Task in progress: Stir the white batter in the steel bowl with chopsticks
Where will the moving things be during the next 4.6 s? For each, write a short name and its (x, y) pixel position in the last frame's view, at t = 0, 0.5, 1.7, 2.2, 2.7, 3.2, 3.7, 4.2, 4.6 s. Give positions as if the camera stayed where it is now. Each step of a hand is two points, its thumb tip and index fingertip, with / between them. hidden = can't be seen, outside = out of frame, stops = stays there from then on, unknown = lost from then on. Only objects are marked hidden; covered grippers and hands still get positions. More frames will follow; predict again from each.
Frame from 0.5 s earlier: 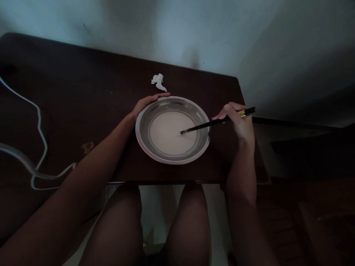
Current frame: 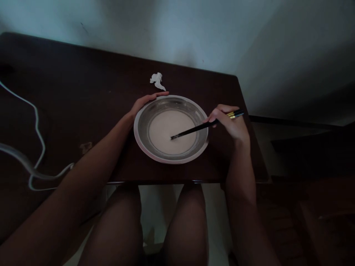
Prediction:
black chopsticks with gold bands: (207, 125) (202, 119) (217, 118) (209, 125) (206, 119) (219, 122) (204, 124) (211, 118) (213, 118)
right hand: (210, 108)/(210, 122) (208, 110)/(208, 119) (217, 102)/(215, 117) (212, 110)/(212, 121) (211, 109)/(211, 119) (218, 103)/(215, 119) (209, 111)/(209, 122) (214, 105)/(211, 117) (215, 105)/(212, 118)

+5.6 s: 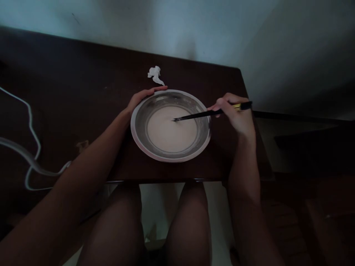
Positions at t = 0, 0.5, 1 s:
black chopsticks with gold bands: (212, 112) (218, 120) (204, 117)
right hand: (216, 99)/(215, 113) (219, 98)/(216, 116) (211, 106)/(210, 117)

